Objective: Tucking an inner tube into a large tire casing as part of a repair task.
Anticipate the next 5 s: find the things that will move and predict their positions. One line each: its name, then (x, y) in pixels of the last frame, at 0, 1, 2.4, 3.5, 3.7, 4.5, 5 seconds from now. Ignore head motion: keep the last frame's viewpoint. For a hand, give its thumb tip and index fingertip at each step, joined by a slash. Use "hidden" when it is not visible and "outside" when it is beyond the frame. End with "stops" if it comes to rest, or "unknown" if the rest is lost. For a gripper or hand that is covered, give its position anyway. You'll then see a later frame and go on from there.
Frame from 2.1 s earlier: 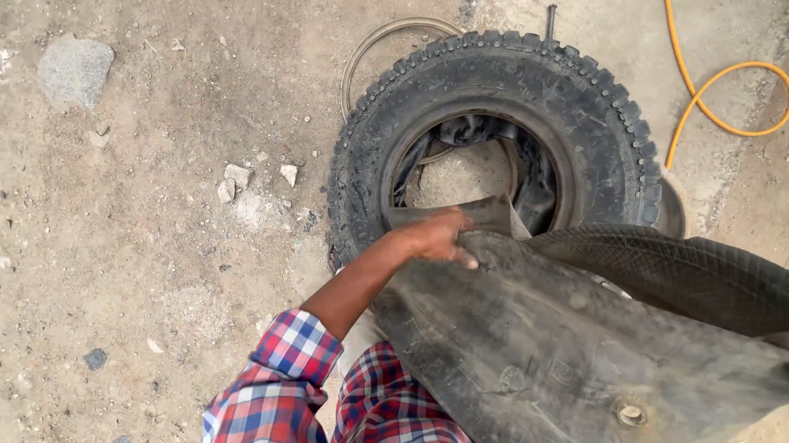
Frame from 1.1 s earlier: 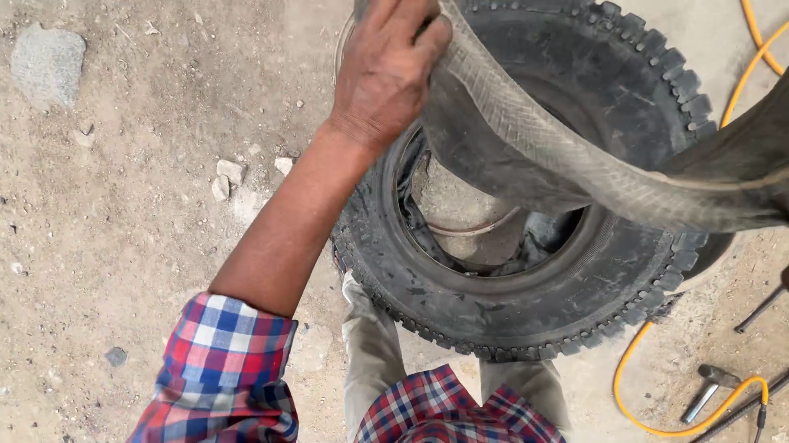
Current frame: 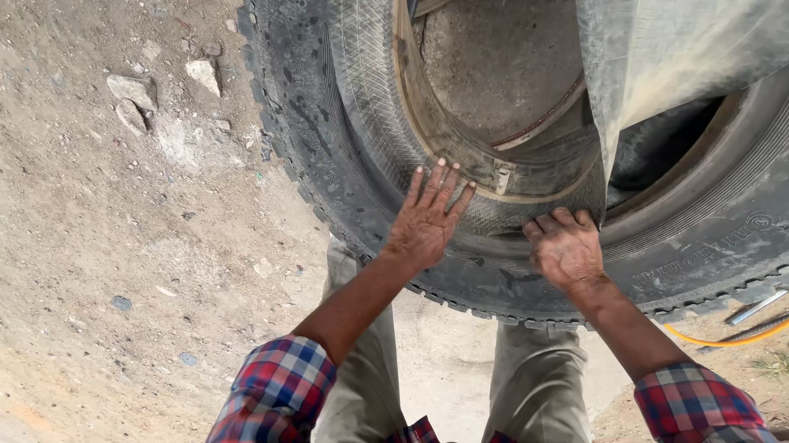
grey rubber tube flap (liner band): (542, 98) (517, 132) (508, 114) (502, 107) (500, 127) (503, 125) (514, 114)
left hand: (438, 212)/(461, 176) (470, 225)/(482, 208) (485, 237)/(482, 231) (484, 252)/(494, 239) (485, 251)/(494, 240) (499, 245)/(507, 233) (506, 234)/(494, 204)
right hand: (538, 250)/(529, 227) (499, 226)/(506, 209) (531, 153)/(555, 122) (488, 189)/(484, 180) (492, 200)/(498, 190) (514, 213)/(527, 211) (508, 208)/(513, 206)

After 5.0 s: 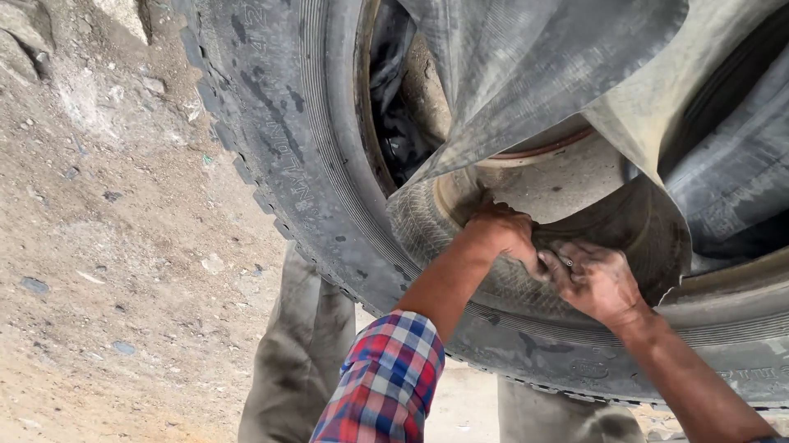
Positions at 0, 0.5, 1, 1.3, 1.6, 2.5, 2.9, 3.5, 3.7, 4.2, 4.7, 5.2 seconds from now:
grey rubber tube flap (liner band): (567, 123) (564, 116) (555, 103) (561, 96) (564, 103) (532, 98) (521, 106) (506, 119) (509, 117) (539, 105) (560, 97) (542, 105)
left hand: (538, 289)/(516, 236) (528, 285)/(520, 224) (515, 277)/(512, 218) (517, 272)/(527, 204) (498, 251)/(524, 214) (481, 252)/(514, 188) (493, 226)/(519, 183) (480, 230)/(496, 203) (482, 228)/(502, 198) (480, 237)/(511, 200) (483, 237)/(504, 204) (534, 218)/(514, 207)
right hand: (544, 255)/(550, 251) (574, 256)/(608, 226) (577, 291)/(591, 230) (576, 286)/(590, 224) (594, 270)/(577, 222) (559, 287)/(548, 220) (553, 287)/(546, 220) (560, 287)/(546, 218) (560, 283)/(546, 215) (573, 269)/(571, 226) (578, 273)/(565, 205) (552, 262)/(584, 248)

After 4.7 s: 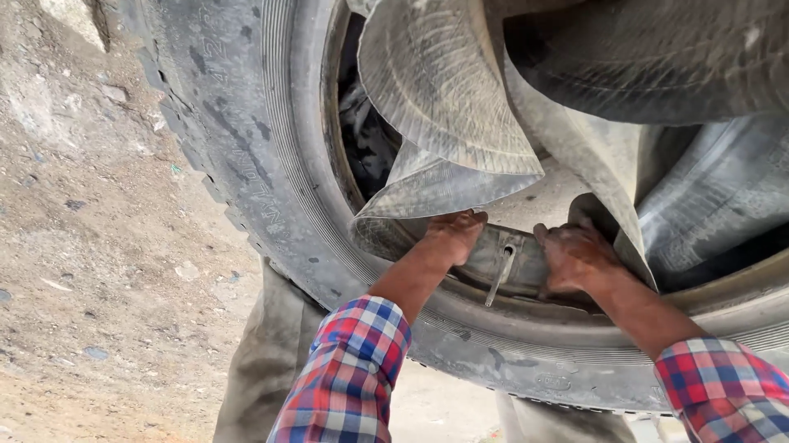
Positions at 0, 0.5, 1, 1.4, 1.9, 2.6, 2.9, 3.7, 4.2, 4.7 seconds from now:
grey rubber tube flap (liner band): (530, 123) (513, 130) (535, 135) (532, 140) (547, 150) (550, 145) (555, 148) (548, 150) (541, 142) (536, 144)
left hand: (455, 257)/(476, 225) (503, 240)/(486, 226) (498, 246)/(481, 235) (496, 243)/(483, 219) (533, 254)/(520, 249) (532, 253)/(522, 254) (532, 251)/(526, 248) (533, 249)/(526, 247) (532, 251)/(524, 250) (531, 258)/(521, 252)
right hand: (543, 294)/(534, 227) (518, 286)/(549, 271) (550, 287)/(544, 236) (567, 293)/(566, 233) (626, 286)/(613, 283) (617, 304)/(641, 311) (634, 312)/(640, 303) (559, 236)/(566, 220) (559, 248)/(601, 253) (552, 272)/(589, 285)

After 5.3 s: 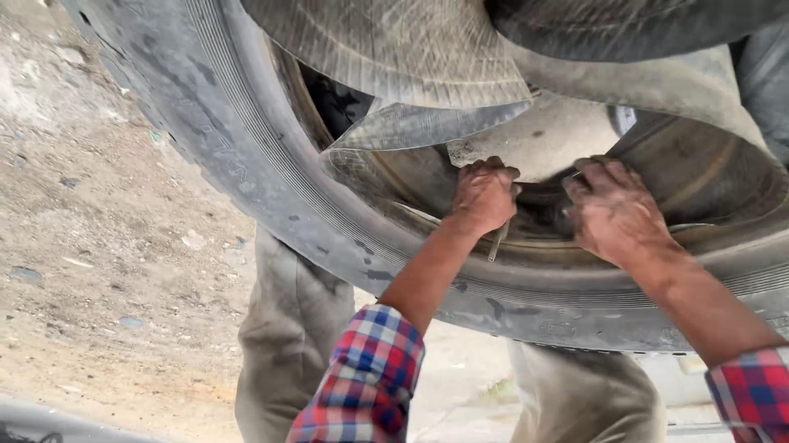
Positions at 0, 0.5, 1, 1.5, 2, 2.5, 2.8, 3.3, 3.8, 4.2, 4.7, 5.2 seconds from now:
grey rubber tube flap (liner band): (530, 86) (580, 7) (580, 7) (580, 7) outside (569, 51) (522, 14) (447, 30) (445, 37) (439, 36) (438, 34) (439, 8)
left hand: (513, 199)/(512, 180) (277, 54)/outside outside outside unknown
right hand: (572, 235)/(569, 216) (567, 298)/(608, 263) (597, 299)/(634, 265) (594, 283)/(628, 254) (475, 79)/(510, 80) outside (404, 97)/(415, 99) (403, 172)/(457, 113) (404, 167)/(462, 120) (408, 181)/(442, 141) (413, 185)/(441, 145) (382, 141)/(427, 74)

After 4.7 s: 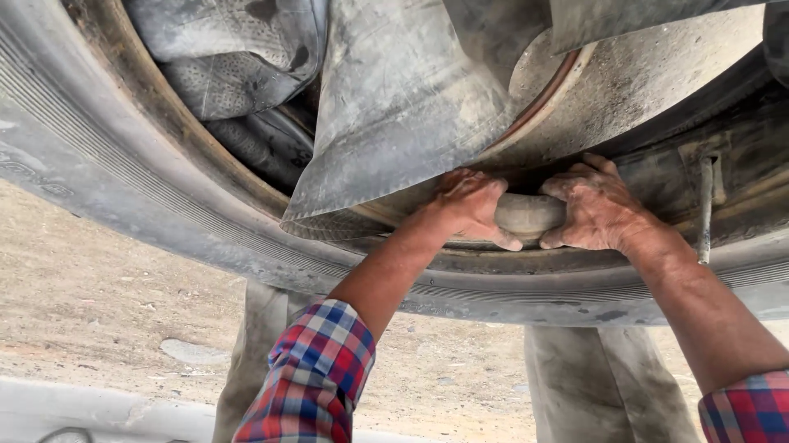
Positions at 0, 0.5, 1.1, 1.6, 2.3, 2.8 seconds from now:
grey rubber tube flap (liner band): (469, 111) (447, 113) (442, 94) (442, 96) (441, 101) (445, 89)
left hand: (516, 256)/(493, 197) (458, 254)/(452, 174) (354, 219)/(394, 140) (360, 240)/(377, 175) (394, 228)/(401, 191) (405, 187)/(400, 155)
right hand: (547, 252)/(546, 189) (480, 264)/(474, 176) (435, 233)/(441, 182) (437, 264)/(434, 191) (441, 244)/(447, 193) (438, 242)/(447, 187)

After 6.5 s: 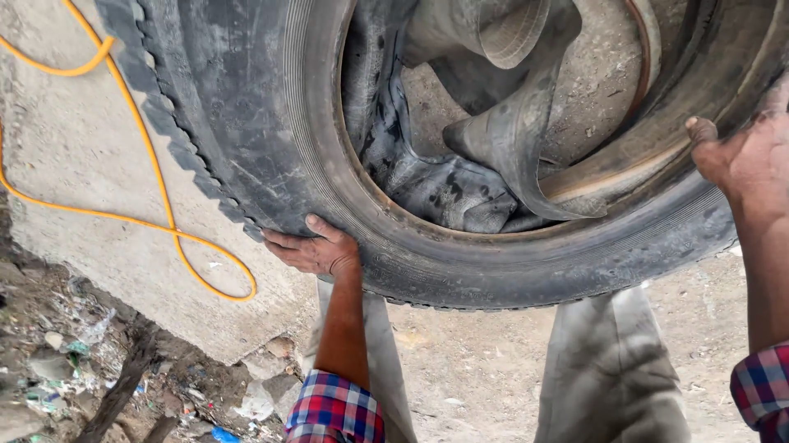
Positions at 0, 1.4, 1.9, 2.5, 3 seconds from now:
grey rubber tube flap (liner band): (530, 123) (494, 119) (518, 92) (479, 113) (445, 142)
left hand: (307, 217)/(258, 235) (370, 11)/(369, 22) (368, 11)/(357, 4) outside (495, 157)/(467, 130)
right hand: (687, 126)/(781, 81) (510, 239)/(494, 222) (567, 146)/(558, 126) (453, 173)/(454, 159) (411, 223)/(406, 194)

